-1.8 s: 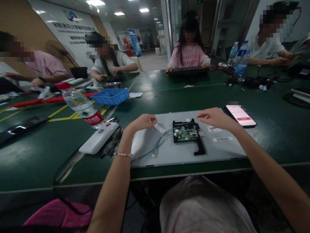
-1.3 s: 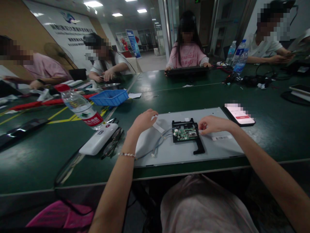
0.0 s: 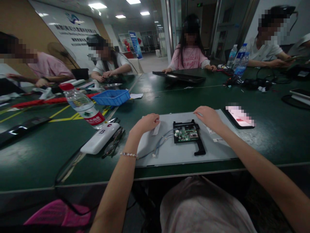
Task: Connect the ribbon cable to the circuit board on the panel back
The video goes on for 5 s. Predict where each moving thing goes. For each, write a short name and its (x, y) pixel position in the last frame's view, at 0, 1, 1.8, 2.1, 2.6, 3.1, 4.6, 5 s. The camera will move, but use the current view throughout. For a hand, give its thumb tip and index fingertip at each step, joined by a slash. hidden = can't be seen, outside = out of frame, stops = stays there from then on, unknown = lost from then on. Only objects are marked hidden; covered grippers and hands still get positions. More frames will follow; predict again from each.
long white tape strip: (156, 129) (158, 122) stops
small white tape piece: (194, 113) (197, 116) (177, 120) (181, 121) stops
small white tape piece: (209, 130) (209, 130) (209, 130) (209, 130) (206, 124) (207, 126) (206, 132) (203, 135)
left hand: (159, 122)/(159, 122) (177, 140)/(181, 118) stops
right hand: (196, 115)/(193, 116) (197, 116)/(195, 116) (182, 123)/(179, 124) (188, 120)/(185, 119) (207, 124)/(205, 122) (208, 125)/(207, 125) (210, 135)/(203, 134) (208, 140)/(203, 139)

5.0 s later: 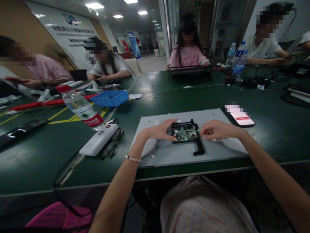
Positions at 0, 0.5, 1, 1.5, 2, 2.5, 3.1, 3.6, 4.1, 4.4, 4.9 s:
left hand: (176, 141)/(179, 120) (177, 141)/(179, 120) (177, 141)/(180, 120) (176, 141)/(179, 120) (176, 141)/(179, 120) (176, 141)/(179, 120) (176, 141)/(180, 120) (176, 141)/(180, 121) (168, 121)/(170, 111) (158, 123)/(159, 120) (156, 116)/(156, 118)
right hand: (207, 140)/(202, 138) (206, 131)/(203, 132) (203, 129)/(200, 127) (206, 130)/(202, 129) (202, 132)/(199, 133) (203, 136)/(199, 134) (205, 133)/(202, 133) (201, 133)/(199, 134) (202, 129)/(199, 130) (202, 129)/(199, 130) (203, 125)/(200, 127)

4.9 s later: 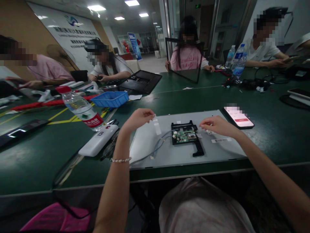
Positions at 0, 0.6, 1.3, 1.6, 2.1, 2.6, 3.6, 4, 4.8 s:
long white tape strip: (157, 126) (162, 144) (162, 144) (162, 144) (163, 144) (161, 141) (164, 144) (160, 142) (158, 136)
left hand: (155, 117)/(155, 119) (156, 137)/(154, 131) (162, 146)/(161, 139) (163, 146)/(161, 139) (163, 146)/(162, 138) (163, 147)/(158, 136) (164, 148)/(164, 139) (168, 150)/(169, 144) (158, 136)/(161, 134)
right hand: (202, 126)/(200, 128) (172, 159)/(165, 145) (165, 170)/(163, 154) (165, 169)/(163, 156) (167, 168)/(164, 157) (167, 167)/(164, 158) (168, 167)/(165, 161) (189, 145)/(182, 143) (203, 132)/(201, 133)

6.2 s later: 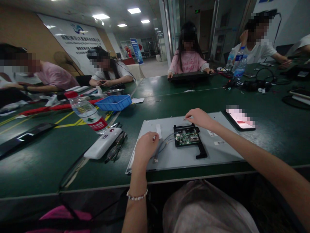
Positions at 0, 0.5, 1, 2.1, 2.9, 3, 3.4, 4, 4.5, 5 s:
small white tape piece: (186, 118) (198, 121) (196, 122) hidden (189, 124) stops
small white tape piece: (211, 133) (211, 133) (211, 133) hidden (206, 127) (206, 127) (203, 127) (202, 136) stops
left hand: (158, 136)/(160, 138) (148, 122)/(151, 121) (180, 139)/(183, 119) (179, 146)/(183, 123) (191, 143)/(193, 126) (192, 143)/(194, 127) (193, 142)/(196, 130) (196, 142)/(203, 136) (195, 142)/(202, 137) (194, 142)/(201, 140)
right hand: (188, 119)/(186, 120) (203, 124)/(199, 121) (199, 121)/(198, 122) (190, 127)/(191, 127) (207, 128)/(205, 125) (208, 128)/(204, 127) (206, 129)/(201, 124) (202, 135)/(201, 136) stops

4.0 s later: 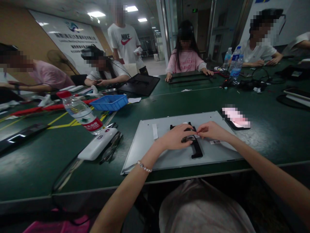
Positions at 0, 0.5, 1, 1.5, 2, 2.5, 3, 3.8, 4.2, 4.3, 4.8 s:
long white tape strip: (155, 131) (155, 131) (155, 131) (155, 131) (155, 131) (155, 131) (155, 131) (155, 131) (156, 131) (156, 133) (158, 144)
left hand: (192, 142)/(198, 136) (190, 142)/(198, 137) (190, 142)/(197, 140) (190, 139)/(195, 133) (192, 142)/(199, 138) (192, 143)/(198, 138) (192, 141)/(198, 133) (155, 129)/(156, 124) (153, 125)/(154, 125) (152, 125)/(154, 126) (153, 139)/(153, 132)
right hand: (198, 135)/(197, 135) (199, 135)/(196, 135) (198, 136)/(196, 136) (198, 135)/(196, 135) (198, 132)/(196, 133) (199, 137)/(196, 134) (198, 137)/(196, 136) (198, 131)/(197, 133) (202, 126)/(199, 128) (201, 128)/(197, 129) (172, 157)/(164, 148)

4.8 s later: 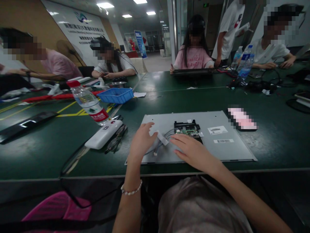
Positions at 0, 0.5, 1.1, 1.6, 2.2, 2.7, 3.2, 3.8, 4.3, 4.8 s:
long white tape strip: (162, 138) (161, 138) (162, 140) (163, 140) (163, 139) (160, 134) (161, 127) stops
small white tape piece: (201, 134) (201, 134) (201, 134) (201, 134) (201, 132) (200, 130) (199, 132) (200, 134) (208, 127) hidden
left hand: (157, 133)/(157, 126) (162, 143)/(164, 136) (165, 143)/(164, 134) (165, 144)/(164, 137) (170, 148)/(169, 139) (166, 144)/(168, 143) (159, 132)/(161, 131) (163, 136)/(164, 135) stops
right hand: (175, 151)/(168, 142) (166, 160)/(162, 148) (165, 166)/(164, 149) (169, 162)/(165, 149) (193, 142)/(187, 139) (205, 130)/(200, 128) (202, 133)/(198, 130) (202, 136)/(200, 134) (209, 130)/(206, 126) (202, 125)/(197, 120)

